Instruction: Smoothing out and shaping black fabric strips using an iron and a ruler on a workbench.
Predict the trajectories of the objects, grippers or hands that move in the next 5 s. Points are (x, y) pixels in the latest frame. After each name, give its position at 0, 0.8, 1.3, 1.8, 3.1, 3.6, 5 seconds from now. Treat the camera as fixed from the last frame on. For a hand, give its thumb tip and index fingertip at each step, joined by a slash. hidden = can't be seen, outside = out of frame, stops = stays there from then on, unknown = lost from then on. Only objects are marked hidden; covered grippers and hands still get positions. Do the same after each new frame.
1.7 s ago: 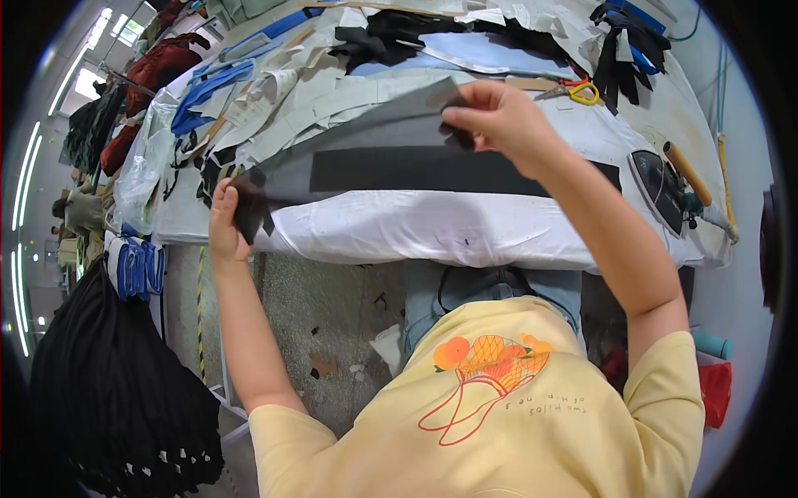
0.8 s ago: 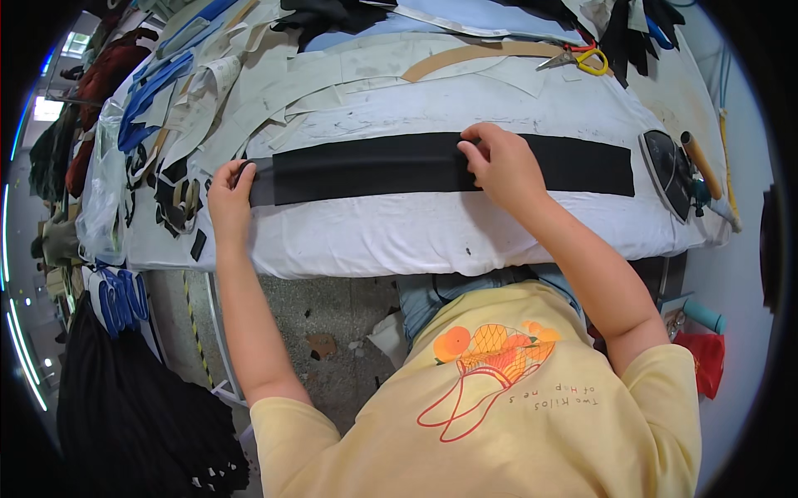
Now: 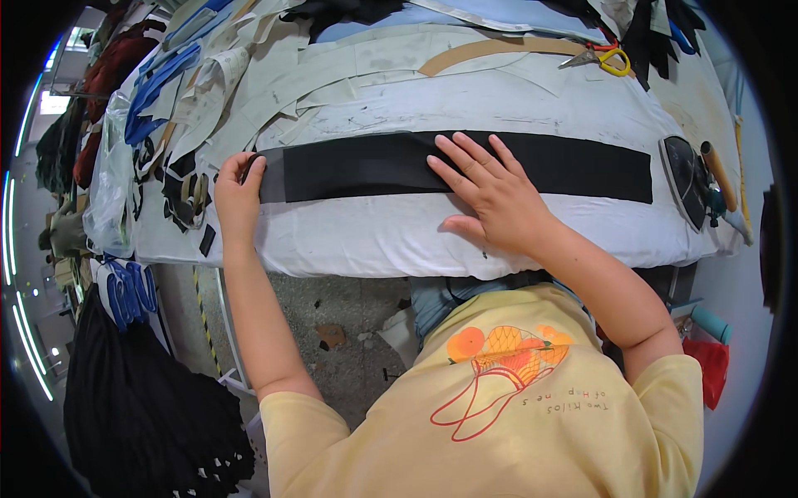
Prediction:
sheer dark interfacing strip: (355, 167) (343, 169) (311, 172) (330, 169) (340, 165) (356, 162) (327, 167)
steam iron with wooden handle: (693, 182) (693, 182) (693, 182) (693, 182) (629, 184) (661, 188) (431, 170)
right hand: (446, 223)/(434, 159) (389, 221)/(373, 164) (343, 222)/(321, 173) (378, 208)/(356, 162) (626, 171)/(633, 153) (664, 182)/(671, 160) (430, 135)/(421, 117)

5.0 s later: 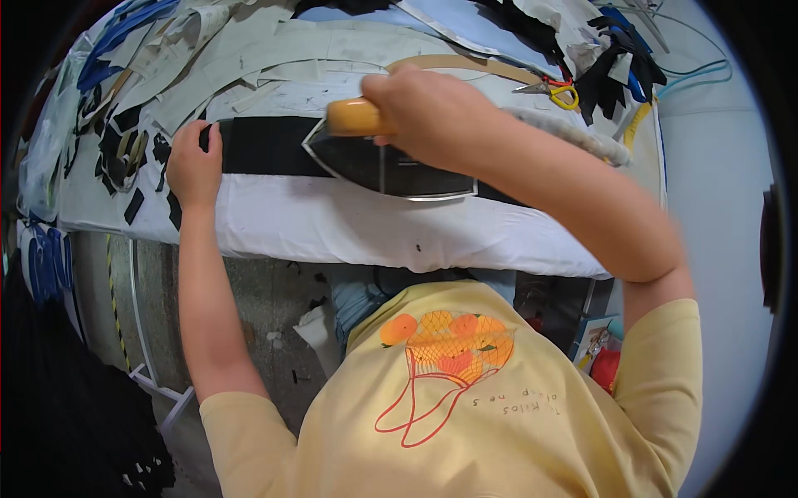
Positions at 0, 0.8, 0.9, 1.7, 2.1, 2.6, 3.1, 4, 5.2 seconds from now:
sheer dark interfacing strip: (268, 146) (246, 142) (241, 143) (224, 146) (214, 141) (231, 141) (211, 144) (235, 127) (230, 131)
steam iron with wooden handle: (387, 156) (323, 151) (308, 151) (268, 138) (255, 162) (491, 180) (618, 202) stops
scissors with red and yellow handles: (552, 90) (552, 90) (552, 90) (552, 90) (552, 90) (552, 90) (552, 90) (594, 101) (293, 58)
left hand: (213, 124)/(203, 124) (216, 124)/(205, 123) (215, 123)/(204, 122) (208, 119)/(203, 121) (192, 126)/(200, 117) (209, 120)/(203, 120) (209, 127)/(195, 121) (216, 118)/(212, 120) (223, 123)/(217, 125)
right hand: (387, 125)/(383, 107) (341, 123)/(345, 92) (322, 126)/(327, 96) (264, 108)/(270, 76) (270, 128)/(255, 107) (506, 169)/(506, 147) (611, 168)/(617, 162) (599, 108)/(594, 92) (297, 73)/(287, 38)

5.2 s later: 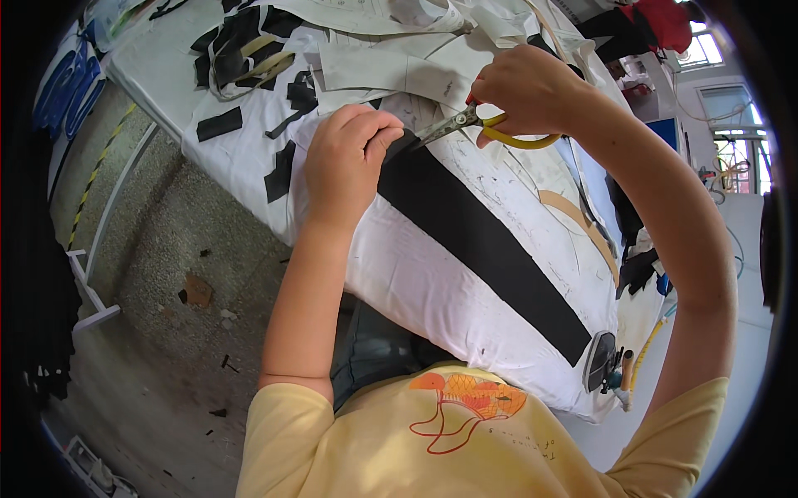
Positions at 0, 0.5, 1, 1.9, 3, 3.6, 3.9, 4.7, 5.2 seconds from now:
sheer dark interfacing strip: (399, 144) (398, 141) (397, 141) (390, 147) (387, 147) (387, 135) (334, 125) hidden hidden
steam iron with wooden handle: (607, 365) (607, 365) (607, 365) (607, 365) (607, 365) (607, 365) (607, 365) (607, 365) (597, 353)
scissors with red and yellow handles: (480, 121) (476, 126) (464, 133) (457, 138) (446, 147) (442, 155) (530, 200) (606, 270) (606, 270)
left hand: (398, 130)/(390, 126) (397, 129)/(389, 125) (396, 127)/(389, 122) (395, 124)/(388, 119) (390, 122)/(381, 114) (385, 116)/(375, 110) (322, 108)/(318, 103) (402, 210)/(415, 168) (374, 179)/(376, 133)
right hand: (483, 142)/(493, 101) (479, 145)/(489, 110) (470, 158)/(479, 118) (472, 159)/(477, 122) (455, 170)/(457, 127) (452, 182)/(463, 141) (525, 221)/(542, 193) (618, 320)/(622, 327) (603, 345)/(616, 335)

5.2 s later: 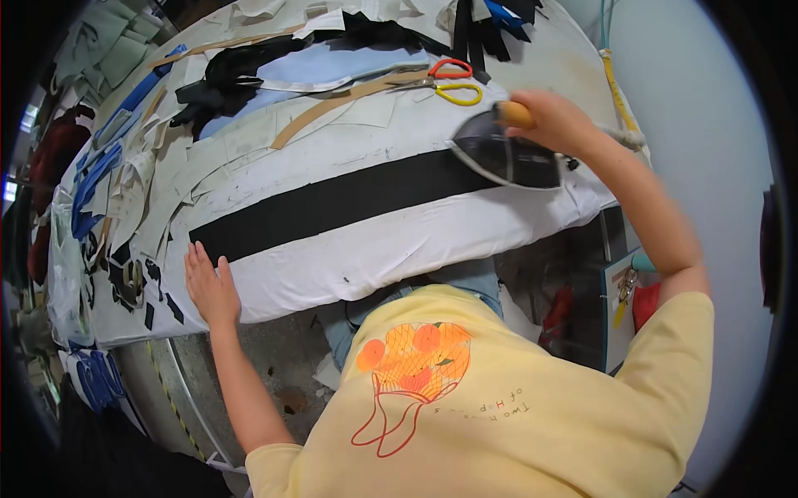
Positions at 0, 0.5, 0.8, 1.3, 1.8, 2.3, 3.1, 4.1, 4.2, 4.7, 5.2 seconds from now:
steam iron with wooden handle: (509, 149) (432, 187) (514, 162) (475, 195) (534, 202) (450, 178) (360, 205) (225, 246) (198, 259) (235, 267) (258, 249)
right hand: (508, 134)/(510, 111) (424, 177)/(423, 156) (511, 145)/(519, 130) (481, 196)/(475, 179) (545, 197)/(552, 179) (457, 177)/(453, 160) (376, 194)/(378, 162) (219, 234)/(215, 207) (190, 244)/(185, 226) (233, 259)/(219, 240) (251, 243)/(243, 226)

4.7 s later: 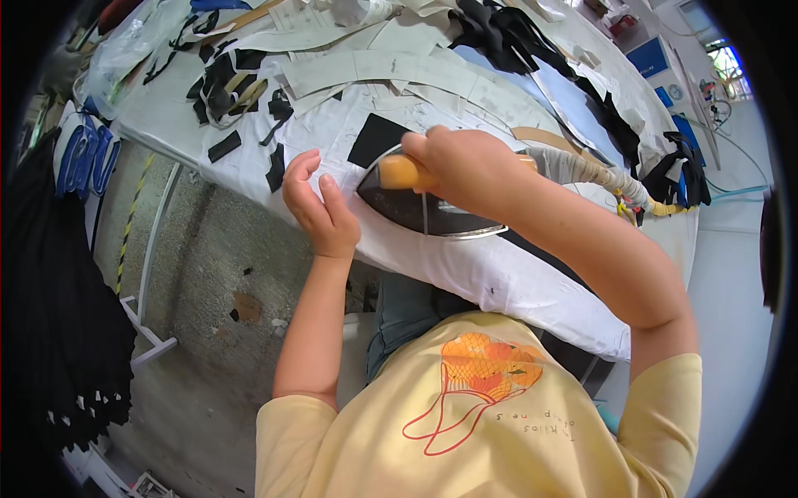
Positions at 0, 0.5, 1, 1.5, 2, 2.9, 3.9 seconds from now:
black fabric strip: (524, 244) (524, 244) (524, 244) (505, 210) (570, 251) (516, 359) (522, 220)
steam iron with wooden handle: (428, 199) (455, 203) (629, 296) (653, 303) stops
left hand: (330, 174)/(319, 157) (326, 173)/(316, 157) (350, 135)/(348, 121) (334, 109)/(329, 101) (468, 248)/(481, 251) outside (365, 111)/(355, 105)
right hand: (417, 185)/(420, 155) (441, 186)/(443, 163) (638, 291)/(645, 283) (646, 272)/(663, 266) (589, 270)/(610, 249) (591, 291)/(596, 282) (623, 280)/(622, 279)

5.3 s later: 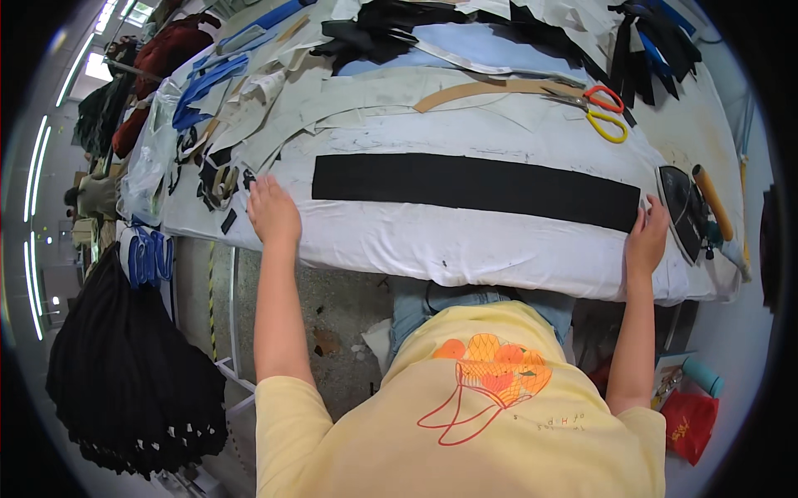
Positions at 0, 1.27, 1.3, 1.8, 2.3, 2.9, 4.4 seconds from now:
left hand: (292, 189)/(279, 170) (305, 253)/(305, 238) (311, 249)/(311, 233) (357, 248)/(351, 227) (331, 236)/(312, 216) (348, 201)/(339, 178) (327, 202)/(310, 180)
right hand: (641, 208)/(647, 199) (440, 281)/(419, 251) (435, 282)/(414, 254) (387, 183)/(362, 172) (388, 144)/(363, 134) (410, 305)/(395, 292) (618, 254)/(616, 247)

